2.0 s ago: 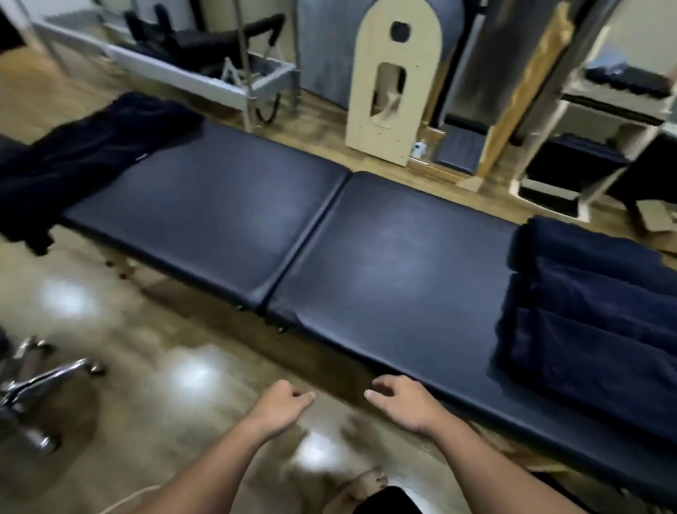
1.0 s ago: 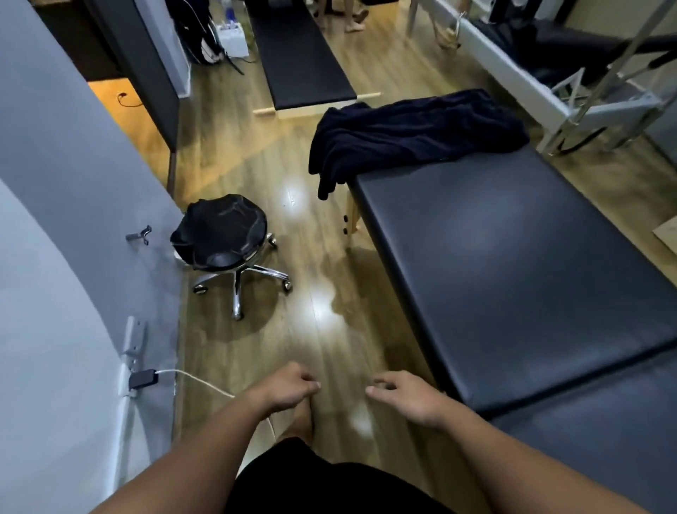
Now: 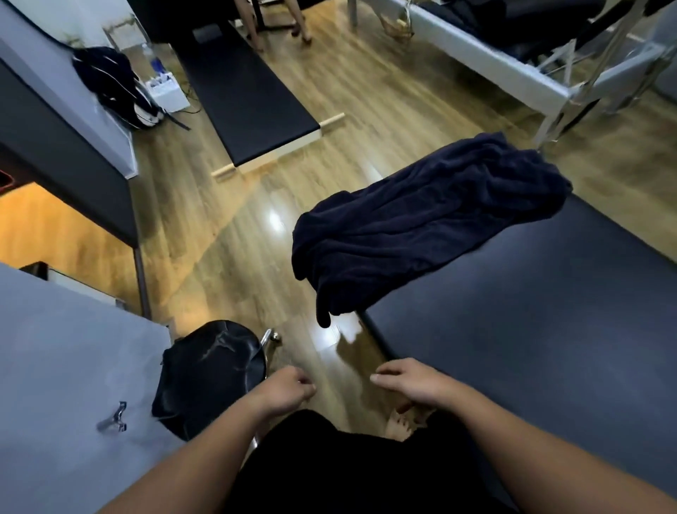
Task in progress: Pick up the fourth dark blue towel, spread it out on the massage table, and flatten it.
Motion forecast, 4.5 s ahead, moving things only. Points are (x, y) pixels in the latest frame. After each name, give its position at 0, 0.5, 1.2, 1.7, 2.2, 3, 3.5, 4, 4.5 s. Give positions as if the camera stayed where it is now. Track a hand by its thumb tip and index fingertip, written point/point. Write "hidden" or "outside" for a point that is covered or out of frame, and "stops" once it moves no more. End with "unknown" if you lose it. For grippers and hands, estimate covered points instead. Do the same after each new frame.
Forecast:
dark blue towel with white logo: (423, 217) (402, 219) (419, 234) (444, 247) (474, 271) (626, 411) outside outside outside
left hand: (314, 388)/(310, 396) (340, 256)/(327, 260) (373, 235)/(400, 216) (415, 267)/(427, 223) (416, 300)/(448, 252) (591, 420)/outside outside outside outside
right hand: (370, 376)/(373, 377) (393, 272)/(396, 290) (398, 271)/(407, 276) (492, 259)/(508, 200) (556, 315)/(556, 283) outside outside outside outside

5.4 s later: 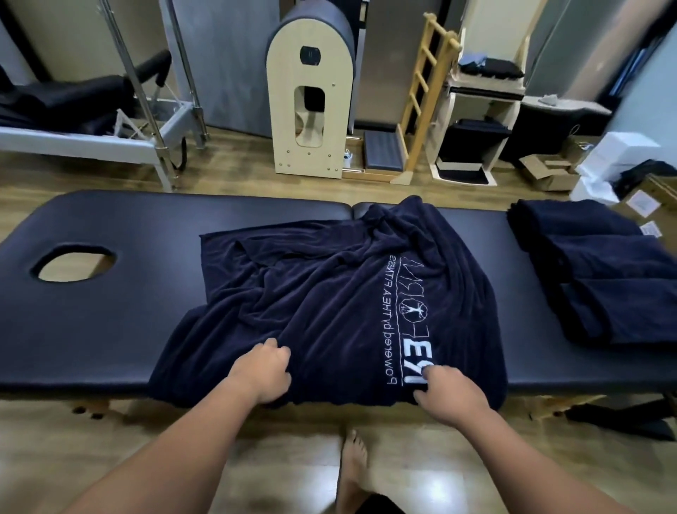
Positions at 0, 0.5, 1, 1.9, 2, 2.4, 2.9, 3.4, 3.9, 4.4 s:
dark blue towel with white logo: (344, 307) (341, 291) (319, 270) (266, 257) (269, 259) (257, 267) (252, 262) (261, 251) (281, 244) (297, 243)
left hand: (286, 371)/(281, 367) (311, 280)/(295, 262) (246, 266)/(231, 247) (200, 227)/(174, 239) (198, 240)/(179, 248) (183, 245)/(180, 244) (176, 253)/(155, 248) (249, 240)/(209, 224) (241, 215)/(217, 196) (291, 245)/(269, 205)
right hand: (420, 389)/(429, 390) (377, 282)/(380, 269) (325, 233)/(315, 226) (232, 211)/(240, 210) (240, 215)/(243, 213) (202, 221)/(204, 220) (197, 224)/(199, 220) (221, 184)/(215, 185) (295, 198)/(297, 195) (315, 180)/(314, 176)

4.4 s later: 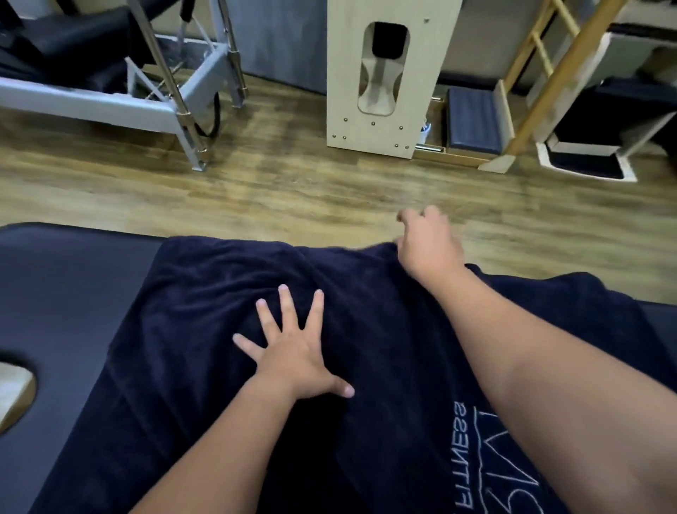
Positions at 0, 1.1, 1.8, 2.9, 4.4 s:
dark blue towel with white logo: (365, 382) (412, 381) (474, 418) outside outside
left hand: (353, 391)/(317, 290) (545, 489)/(553, 371) (583, 442)/(567, 358) outside outside
right hand: (407, 237)/(405, 225) (676, 372)/outside outside outside outside

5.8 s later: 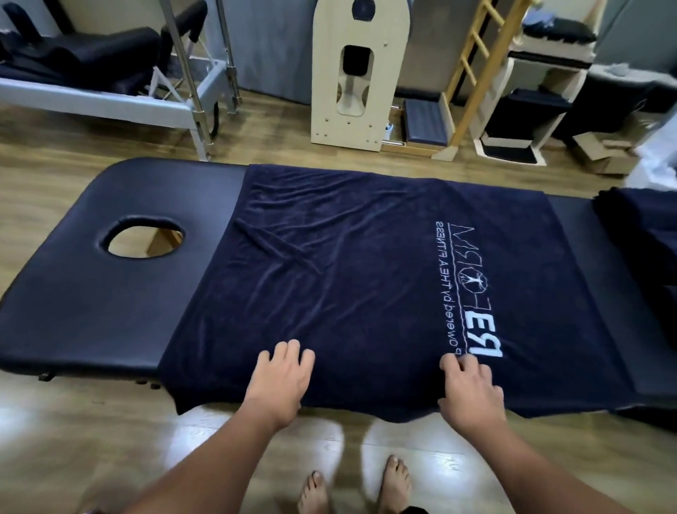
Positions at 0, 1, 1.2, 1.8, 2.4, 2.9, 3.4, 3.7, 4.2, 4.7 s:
dark blue towel with white logo: (386, 291) (412, 259) (406, 249) (412, 252) (409, 232) (410, 224) (409, 227) (411, 229) (407, 231) (410, 255)
left hand: (291, 400)/(298, 367) (310, 239)/(316, 242) (338, 234)/(339, 223) (360, 318)/(367, 284) (343, 245)/(345, 245) (361, 189)/(357, 185) (437, 248)/(427, 208) (434, 256)/(413, 239) (400, 282)/(401, 281) (430, 325)/(406, 322)
right hand: (439, 397)/(444, 366) (517, 261)/(505, 258) (482, 239)/(468, 231) (465, 319)/(470, 283) (539, 306)/(528, 297) (544, 201)/(538, 201) (471, 225)/(479, 217) (480, 277)/(480, 262) (493, 290)/(487, 284) (509, 339)/(498, 326)

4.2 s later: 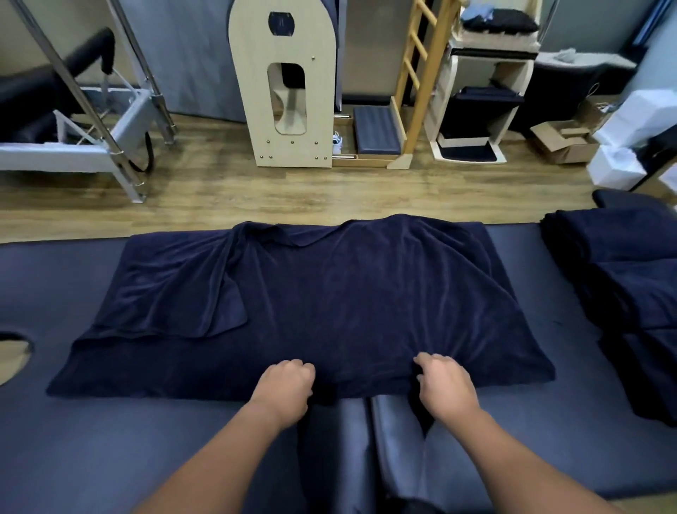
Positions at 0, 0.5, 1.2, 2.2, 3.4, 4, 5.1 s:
dark blue towel with white logo: (312, 309) (309, 351) (333, 325) (375, 303) (327, 313) (273, 312) (228, 314)
left hand: (303, 384)/(303, 383) (330, 453)/(304, 449) (365, 289)/(364, 275) (388, 229)/(379, 227) (242, 294)/(231, 293) (161, 281)/(167, 274) (117, 294)/(115, 287)
right hand: (422, 373)/(417, 363) (436, 453)/(426, 428) (483, 289)/(489, 280) (495, 235)/(499, 236) (271, 275)/(268, 257) (215, 263)/(204, 266) (139, 246)/(142, 242)

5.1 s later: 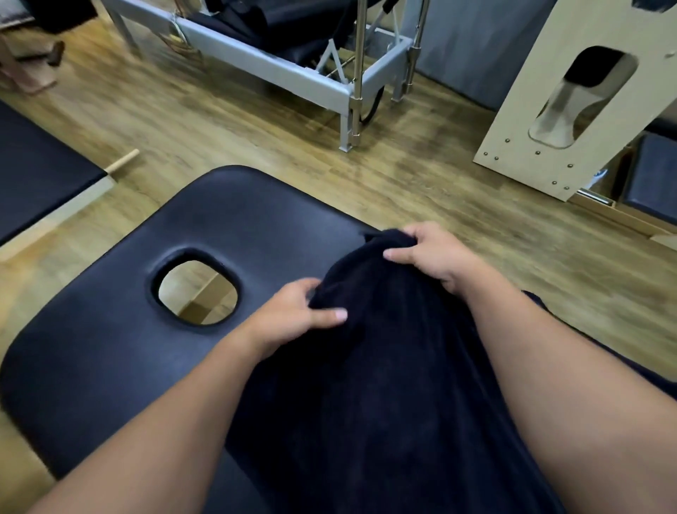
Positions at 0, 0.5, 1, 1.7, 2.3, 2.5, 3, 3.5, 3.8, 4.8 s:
dark blue towel with white logo: (444, 413) (432, 426) (408, 434) (481, 454) (527, 471) (529, 469) (555, 486) (573, 495) outside outside
left hand: (344, 319)/(340, 298) (284, 380)/(284, 384) (241, 425)/(235, 410) (416, 403)/(388, 330) (477, 472)/(493, 354) (478, 472)/(492, 352) (579, 417)/(551, 343) outside outside outside
right hand: (384, 259)/(386, 252) (398, 270)/(409, 266) (376, 257)/(364, 251) (531, 375)/(525, 344) (636, 385)/(623, 375) outside outside outside outside outside

